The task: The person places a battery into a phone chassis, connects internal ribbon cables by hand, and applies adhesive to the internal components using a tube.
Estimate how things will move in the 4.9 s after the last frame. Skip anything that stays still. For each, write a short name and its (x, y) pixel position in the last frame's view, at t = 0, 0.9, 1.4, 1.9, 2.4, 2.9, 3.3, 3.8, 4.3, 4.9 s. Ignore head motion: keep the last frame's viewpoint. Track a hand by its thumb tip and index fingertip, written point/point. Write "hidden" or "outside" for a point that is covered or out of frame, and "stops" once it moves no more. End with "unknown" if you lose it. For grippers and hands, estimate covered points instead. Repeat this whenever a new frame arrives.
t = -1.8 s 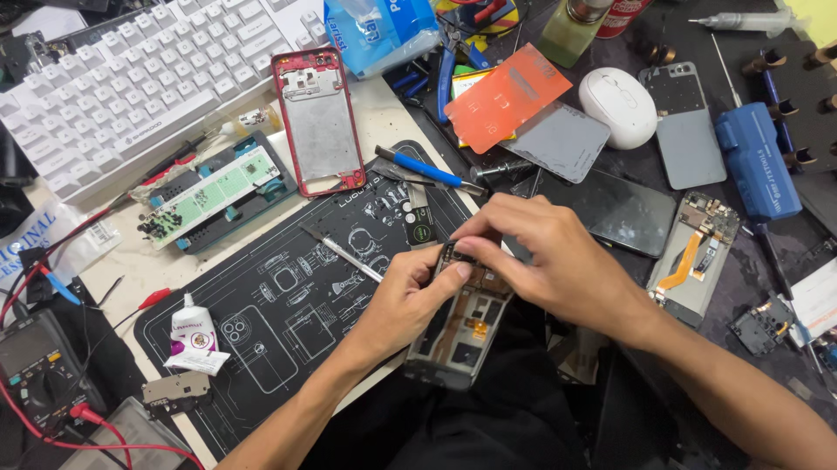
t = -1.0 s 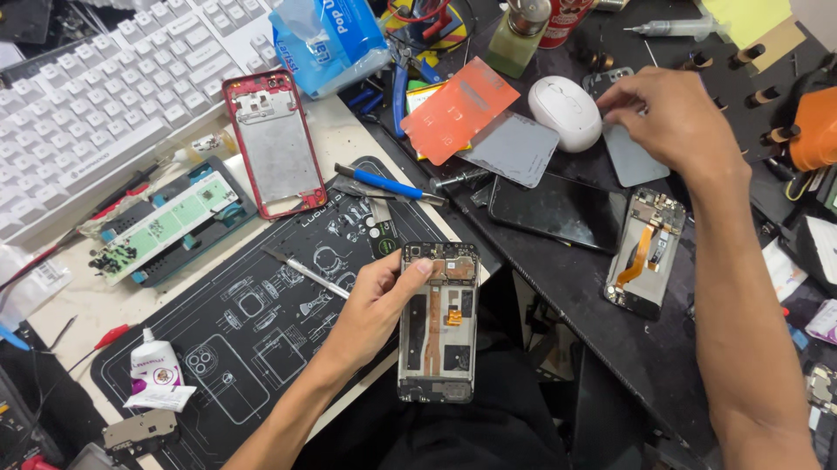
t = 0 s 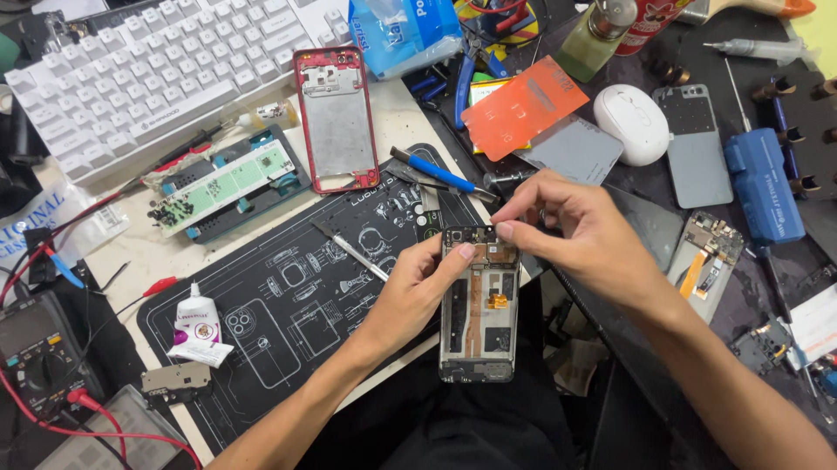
open phone chassis: (479, 304) (478, 305) (475, 306) (473, 301) (449, 249) (456, 229) (426, 202) (432, 203) (436, 215) (453, 213)
white battery with yellow edges: (483, 91) (483, 91) (483, 91) (483, 91) (483, 91) (483, 91) (483, 91) (483, 91) (582, 86) (489, 225)
orange phone back cover: (524, 107) (524, 107) (524, 107) (524, 107) (524, 107) (524, 107) (524, 107) (495, 93) (461, 110) (461, 110)
left hand: (468, 249)/(492, 248) (471, 252)/(489, 256) (468, 250)/(489, 250) (457, 243)/(483, 242) (407, 199)/(434, 201) (456, 245)/(448, 187) (412, 223)/(409, 165) (418, 222)/(418, 167) (422, 230)/(420, 171) (440, 242)/(436, 180)
right hand: (502, 230)/(500, 223) (497, 236)/(483, 224) (490, 242)/(478, 229) (501, 232)/(477, 213) (497, 250)/(476, 205) (481, 260)/(479, 205) (560, 165)/(561, 154) (496, 147)/(540, 66) (589, 96)/(590, 78) (512, 243)/(502, 223)

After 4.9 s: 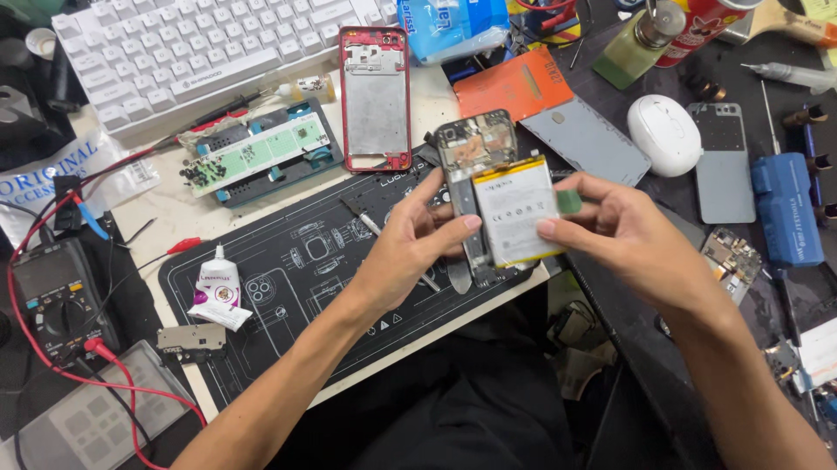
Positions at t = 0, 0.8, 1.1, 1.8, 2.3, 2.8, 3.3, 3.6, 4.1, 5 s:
open phone chassis: (487, 196) (492, 205) (494, 205) (504, 215) (517, 213) (513, 221) (515, 249) (515, 255) (513, 227) (414, 135)
white battery with yellow edges: (518, 213) (499, 220) (499, 222) (505, 234) (513, 231) (512, 240) (511, 243) (511, 244) (510, 247) (419, 151)
left hand: (473, 222)/(471, 162) (479, 229)/(478, 171) (478, 229)/(479, 175) (476, 239)/(485, 182) (488, 244)/(503, 196) (484, 246)/(497, 195) (457, 255)/(504, 232) (453, 259)/(505, 237) (490, 242)/(505, 203) (390, 156)/(397, 122)
right hand: (544, 231)/(534, 211) (517, 241)/(538, 200) (570, 178)/(544, 174) (533, 233)/(530, 229) (543, 241)/(530, 212) (555, 239)/(556, 219) (556, 247)/(555, 222) (555, 247)/(553, 226) (548, 221)/(559, 214) (666, 142)/(672, 166)

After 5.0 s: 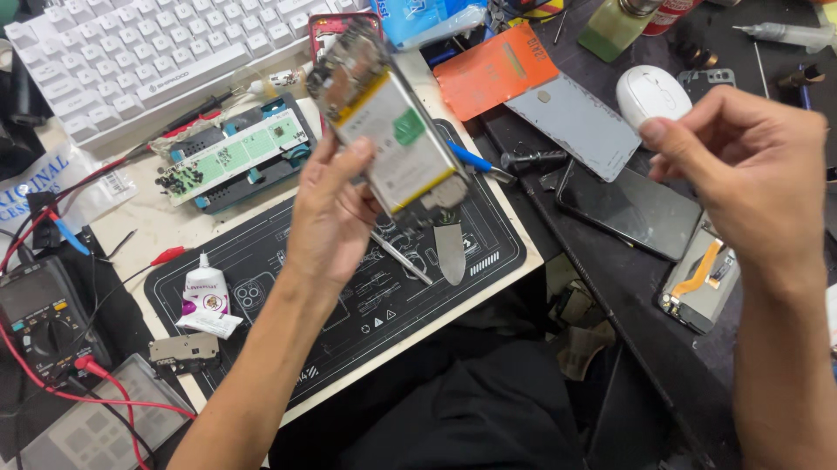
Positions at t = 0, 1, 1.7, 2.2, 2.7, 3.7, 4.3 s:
open phone chassis: (388, 128) (385, 131) (465, 199) (471, 213) (477, 222) stops
white battery with yellow edges: (396, 144) (390, 149) (469, 218) (474, 229) (479, 238) stops
gray back cover with black top patch: (709, 86) (709, 86) (739, 123) (739, 109) (642, 163) (617, 162) (726, 127)
black plastic phone rim: hidden hidden hidden (716, 118) (621, 167) (608, 172) (593, 164)
left hand: (364, 151)/(371, 115) (360, 151)/(361, 107) (442, 212)/(447, 168) (448, 221)/(455, 180) (457, 226)/(465, 187) (460, 229)/(472, 194) (458, 224)/(468, 188)
right hand: (647, 119)/(655, 143) (782, 72)/(776, 103) (687, 151)/(751, 76) (698, 145)/(743, 72) (612, 196)/(622, 117) (597, 202)/(599, 118) (694, 144)/(756, 79)

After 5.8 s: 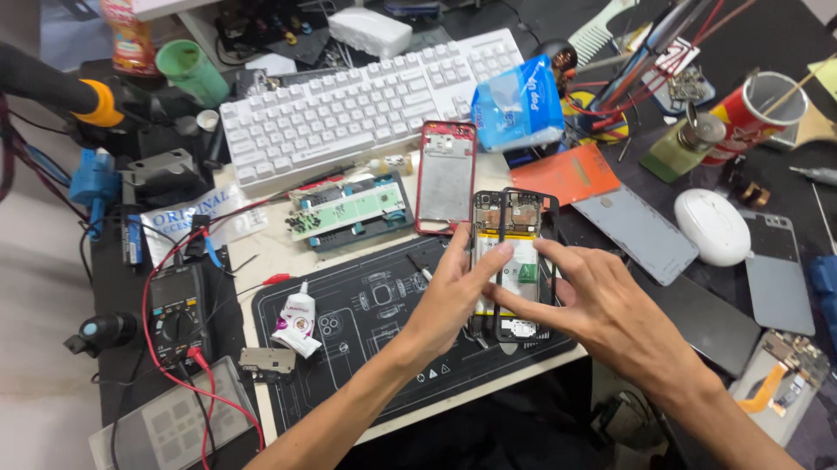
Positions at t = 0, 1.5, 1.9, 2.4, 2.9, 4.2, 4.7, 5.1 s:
open phone chassis: (504, 265) (436, 258) (440, 294) (437, 301) (430, 292) (439, 302) (445, 309) (445, 309)
white battery with yellow edges: (505, 275) (436, 269) (440, 309) (438, 314) (433, 303) (440, 316) (444, 322) (444, 323)
black plastic phone rim: (528, 268) (532, 238) (509, 227) stops
left hand: (504, 251)/(504, 223) (434, 247)/(434, 219) (438, 248)/(457, 253) (430, 251)/(449, 265) (420, 242)/(440, 256) (433, 253)/(451, 266) (442, 261)/(460, 273) (444, 262)/(462, 274)
right hand: (567, 291)/(495, 286) (571, 232)/(499, 206) (506, 258)/(495, 219) (480, 294)/(468, 279) (470, 308)/(458, 278) (475, 296)/(473, 285) (483, 284)/(481, 280) (485, 282)/(482, 282)

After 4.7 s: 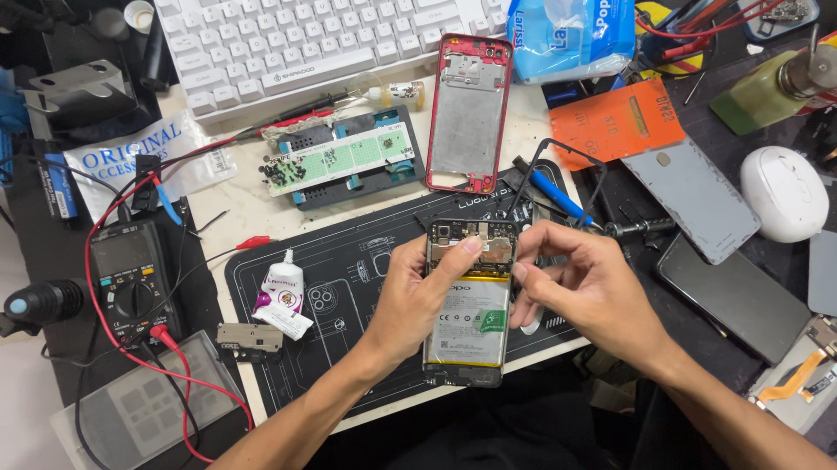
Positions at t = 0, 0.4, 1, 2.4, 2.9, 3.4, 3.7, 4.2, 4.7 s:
white battery with yellow edges: (468, 320) (469, 323) (470, 326) (482, 320) (493, 324) (493, 324) (483, 330) stops
left hand: (471, 247)/(490, 259) (474, 250)/(494, 262) (477, 255)/(496, 265) (486, 287)/(477, 297) (493, 304)/(462, 324) (490, 301)/(475, 312) (491, 291)/(477, 309) (488, 281)/(493, 290) (492, 285)/(495, 291)
right hand: (518, 273)/(514, 266) (521, 272)/(516, 269) (525, 274)/(523, 279) (541, 286)/(525, 275) (546, 293)/(532, 284) (543, 294)/(531, 285) (539, 288)/(538, 290) stops

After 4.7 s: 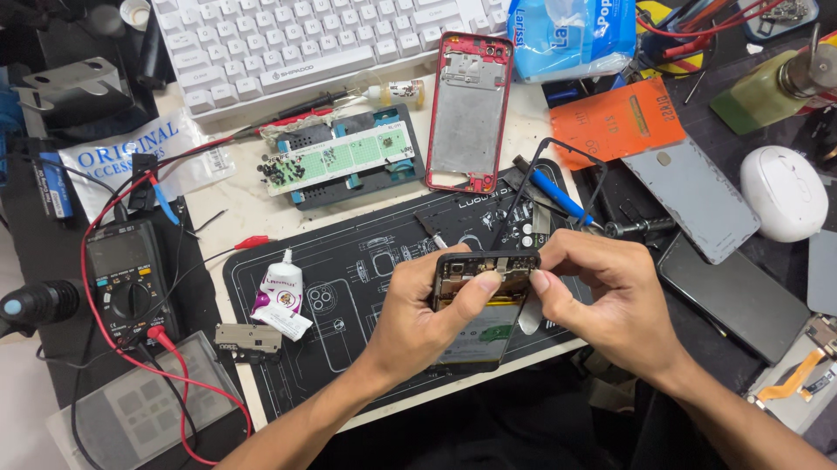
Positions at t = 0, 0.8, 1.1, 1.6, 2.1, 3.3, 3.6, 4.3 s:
open phone chassis: (480, 307) (482, 314) (498, 302) (452, 200) (462, 207) (502, 227) (499, 227) (570, 271)
white battery with yellow edges: (479, 330) (484, 330) (500, 311) (456, 205) (467, 217) (506, 238) (501, 236) (568, 265)
black plastic phone rim: (552, 198) (552, 198) (552, 198) (552, 198) (572, 197) (497, 220) (495, 219) (555, 265)
left hand: (491, 284)/(493, 290) (484, 256)/(502, 261) (481, 231)/(516, 246) (426, 194)/(431, 149) (440, 199)/(434, 152) (483, 251)/(465, 163) (477, 248)/(480, 167) (508, 250)/(474, 249)
right hand: (535, 282)/(533, 286) (560, 268)/(563, 247) (676, 228)/(674, 205) (607, 282)/(583, 258) (604, 253)/(606, 226) (553, 274)/(565, 228) (541, 307)/(549, 257) (624, 288)/(638, 284)

